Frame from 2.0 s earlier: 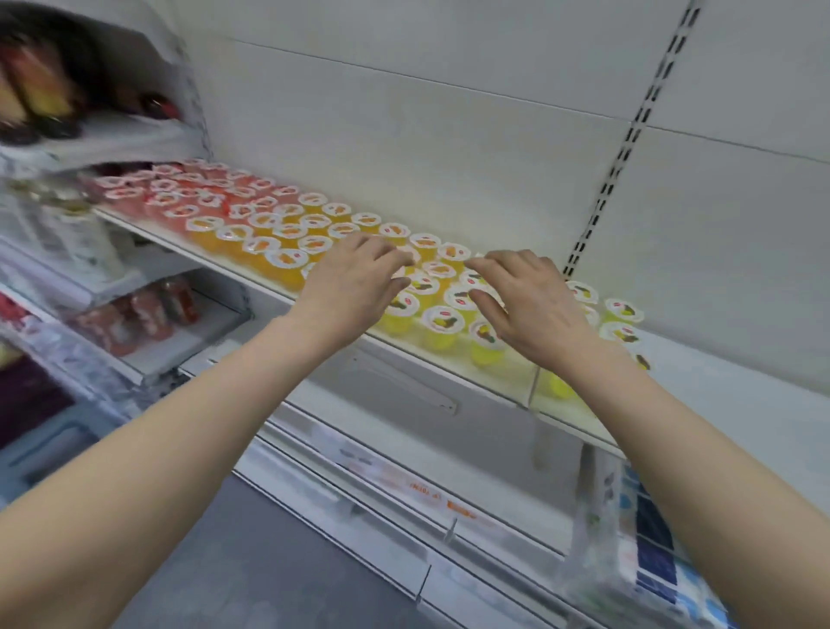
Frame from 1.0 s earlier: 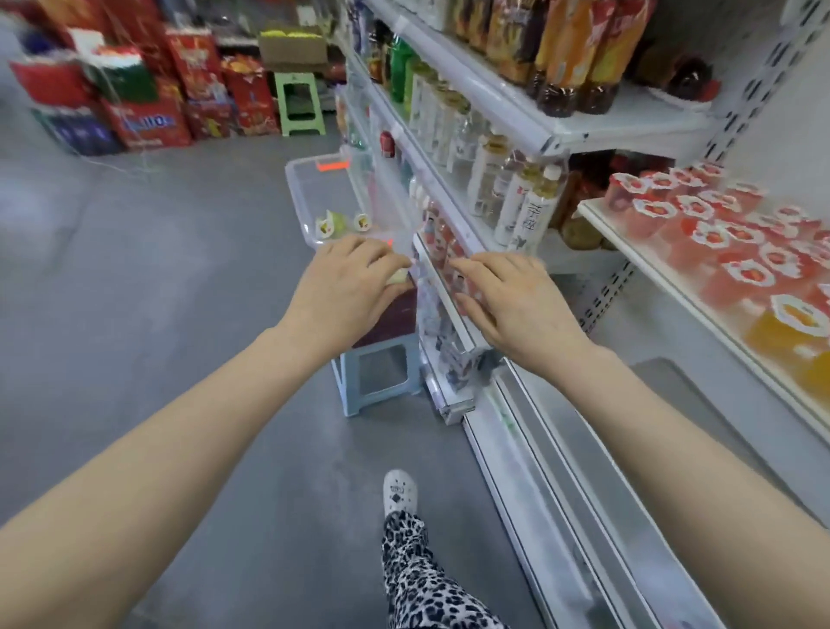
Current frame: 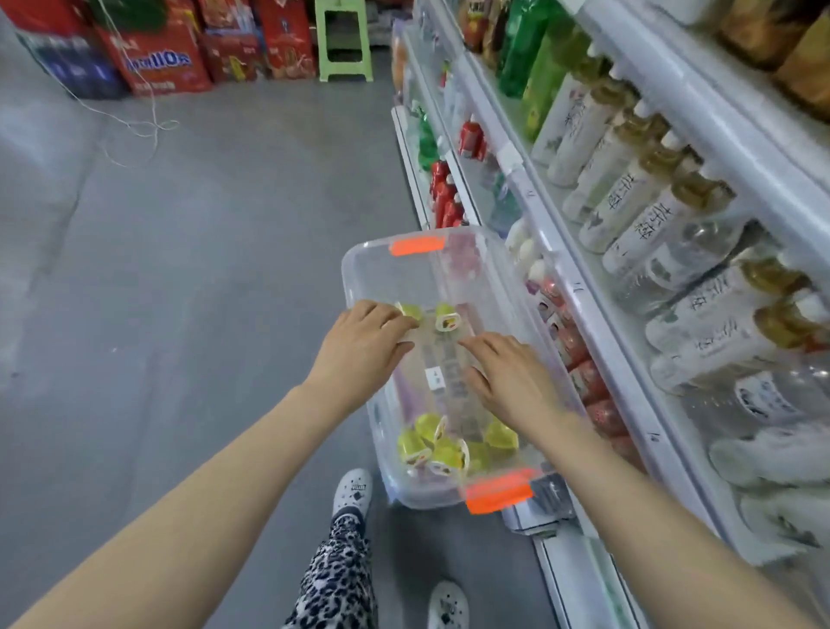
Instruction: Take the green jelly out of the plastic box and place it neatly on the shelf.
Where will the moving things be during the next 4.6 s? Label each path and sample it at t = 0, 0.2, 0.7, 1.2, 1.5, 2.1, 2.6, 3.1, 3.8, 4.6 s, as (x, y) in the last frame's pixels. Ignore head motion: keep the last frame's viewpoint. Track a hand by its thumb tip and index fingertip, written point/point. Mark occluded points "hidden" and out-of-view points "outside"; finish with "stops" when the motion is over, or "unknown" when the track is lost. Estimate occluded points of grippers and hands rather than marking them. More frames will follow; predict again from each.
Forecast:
green jelly cup: (446, 319) (446, 319) (460, 346) (458, 368) (470, 369) (548, 391) outside hidden hidden hidden
green jelly cup: (410, 313) (410, 313) hidden hidden hidden (483, 330) outside hidden hidden hidden
left hand: (405, 343)/(404, 329) (404, 313)/(408, 295) (409, 304)/(414, 289) (421, 327)/(422, 320) (426, 333)/(437, 330) (482, 348)/(494, 332) outside unknown
right hand: (470, 370)/(465, 350) (453, 324)/(448, 306) (443, 347)/(446, 348) (450, 370)/(465, 352) (453, 368)/(474, 355) (522, 391)/(559, 369) outside unknown

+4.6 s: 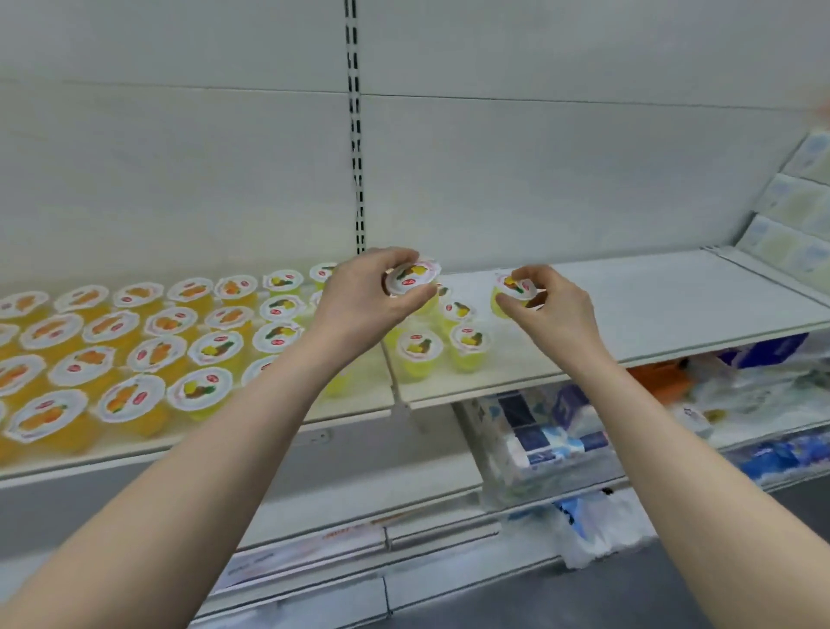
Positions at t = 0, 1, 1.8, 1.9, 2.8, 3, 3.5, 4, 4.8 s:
green jelly cup: (515, 289) (469, 263) (474, 260) (474, 260) (474, 260) (474, 260) hidden hidden hidden
green jelly cup: (412, 279) (465, 238) (498, 274) (496, 273) (485, 287) (482, 292) hidden hidden hidden
left hand: (433, 287)/(419, 258) (454, 260)/(438, 230) (486, 291)/(473, 276) (489, 292)/(473, 275) (348, 312)/(328, 291) (210, 374)/(191, 344) outside unknown
right hand: (499, 296)/(512, 280) (463, 281)/(463, 260) (507, 263)/(501, 247) (505, 262)/(498, 248) (410, 285)/(401, 266) (295, 334)/(289, 305) outside unknown

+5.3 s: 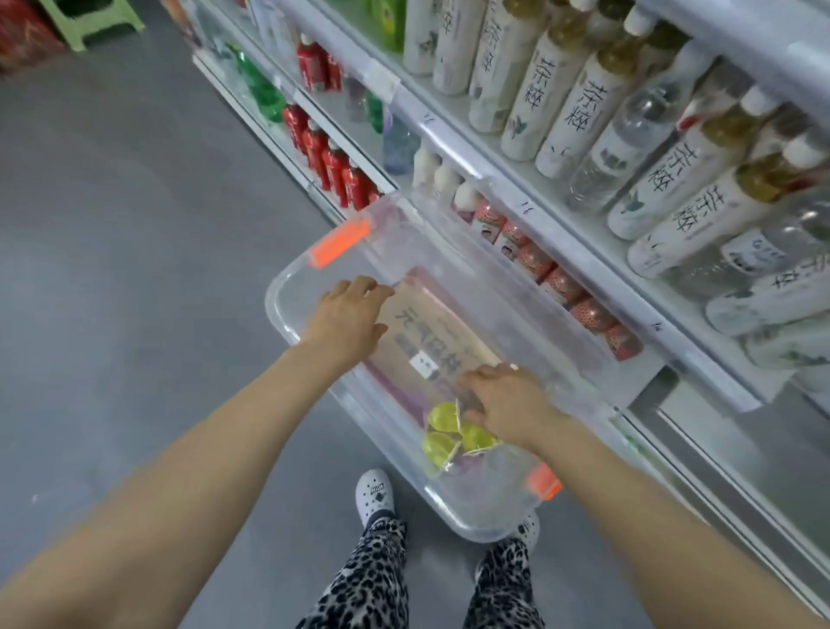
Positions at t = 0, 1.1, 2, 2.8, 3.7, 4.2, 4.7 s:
green jelly cup: hidden hidden (389, 354) (465, 320) outside hidden hidden
green jelly cup: (445, 416) (457, 371) (492, 359) (506, 375) outside hidden hidden
left hand: (380, 325)/(387, 286) (360, 348)/(360, 344) (383, 365)/(399, 336) (451, 342)/(470, 306) outside unknown
right hand: (465, 410)/(461, 381) (455, 368)/(449, 358) (476, 368)/(492, 344) (479, 372)/(523, 368) outside unknown

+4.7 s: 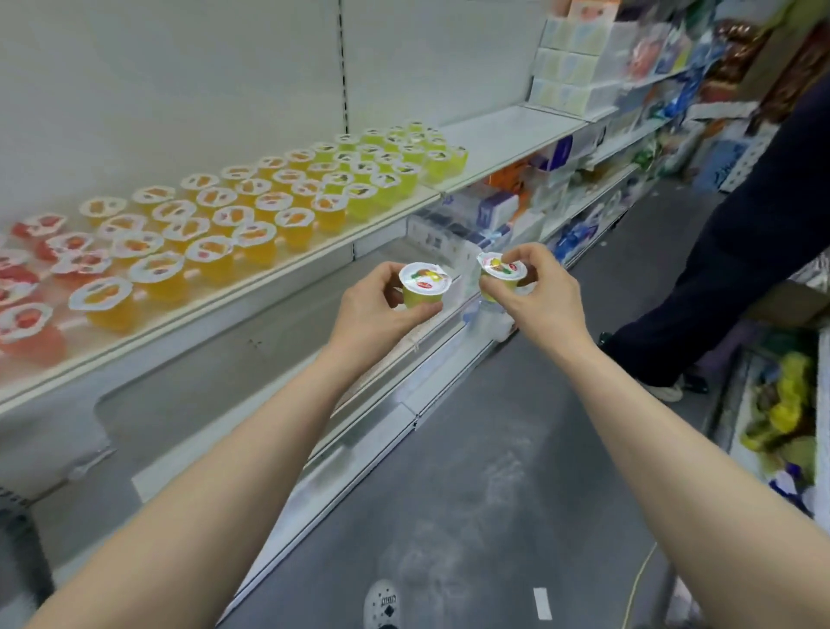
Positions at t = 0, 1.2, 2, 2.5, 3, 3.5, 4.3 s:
green jelly cup: (423, 284) (476, 89) (491, 78) (501, 117) (499, 118) (507, 118) (509, 121)
green jelly cup: (502, 271) (478, 122) (462, 129) stops
left hand: (439, 307)/(422, 283) (460, 116)/(439, 106) (465, 107)/(447, 93) (486, 143)/(460, 135) (484, 141)/(455, 133) (488, 143)/(459, 133) (433, 158)/(401, 152)
right hand: (484, 279)/(503, 266) (473, 128)/(473, 118) (459, 130)/(456, 126) (473, 106)/(466, 111) (467, 105)/(457, 109) (469, 103)/(456, 100) (433, 143)/(408, 134)

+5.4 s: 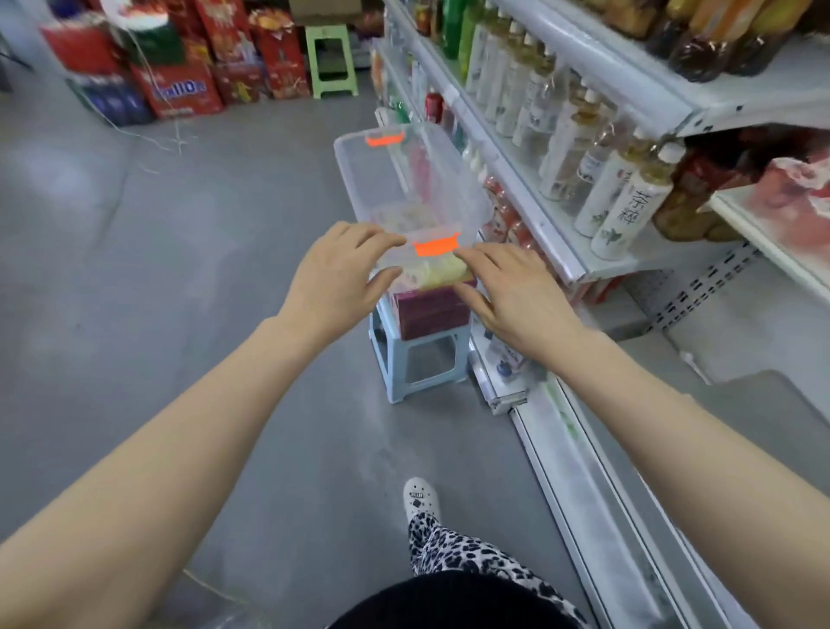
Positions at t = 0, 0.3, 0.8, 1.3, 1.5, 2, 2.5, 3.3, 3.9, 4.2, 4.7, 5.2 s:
green jelly cup: hidden hidden hidden hidden hidden (443, 210) (431, 230) (414, 217) (409, 165) (409, 145) (420, 167) (477, 262)
green jelly cup: hidden hidden hidden (412, 296) (412, 296) (412, 296) (414, 293) (430, 287) (415, 232) (417, 215) (420, 252) (473, 394)
left hand: (395, 268)/(394, 244) (355, 206)/(357, 187) (332, 152)/(339, 141) (398, 128)/(410, 131) (414, 150)/(426, 147) (423, 202)/(433, 211) (433, 228)/(441, 241) (410, 219)/(425, 228) (399, 168)/(419, 176) (398, 149)/(421, 151) (399, 176)/(435, 167) (450, 270)/(495, 266)
right hand: (461, 285)/(464, 258) (404, 213)/(410, 200) (372, 173)/(383, 170) (405, 179)/(416, 185) (413, 183)/(426, 199) (404, 223)/(423, 239) (410, 239)/(424, 256) (416, 246)/(434, 254) (397, 180)/(414, 188) (398, 159)/(414, 167) (388, 194)/(411, 196) (435, 316)/(464, 334)

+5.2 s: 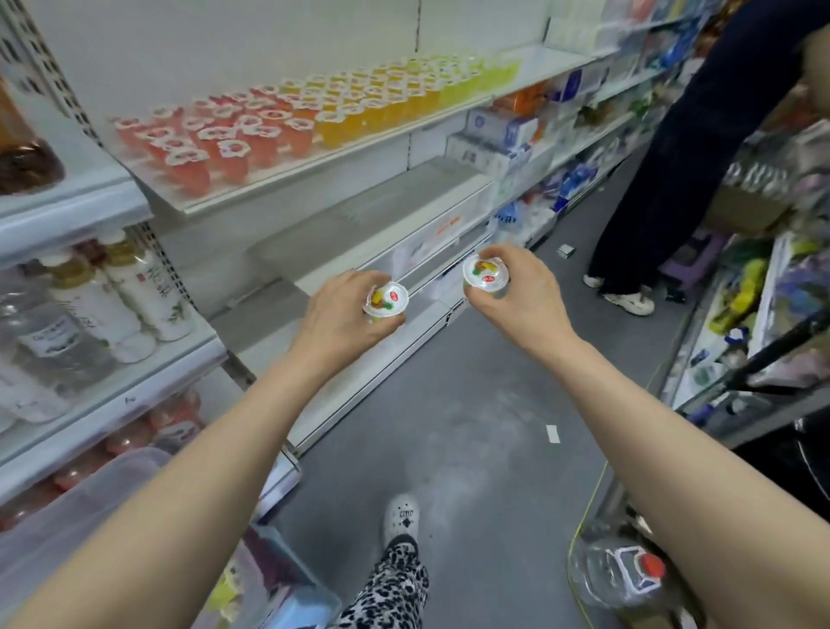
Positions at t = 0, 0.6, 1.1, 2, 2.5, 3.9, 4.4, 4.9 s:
green jelly cup: (385, 301) (452, 154) (521, 95) (507, 15) (486, 13) (500, 46) (505, 42) (505, 42)
green jelly cup: (485, 274) (513, 150) (556, 94) (532, 33) (488, 42) stops
left hand: (401, 319)/(388, 283) (463, 166)/(453, 149) (529, 104)/(520, 92) (517, 17)/(501, 13) (490, 17)/(476, 9) (505, 50)/(486, 47) (493, 33)/(481, 32) (487, 43)/(470, 41)
right hand: (471, 288)/(481, 260) (503, 150)/(509, 135) (552, 93)/(556, 84) (530, 32)/(531, 26) (491, 46)/(486, 40) (497, 32)/(487, 28) (493, 25)/(482, 20) (488, 34)/(469, 32)

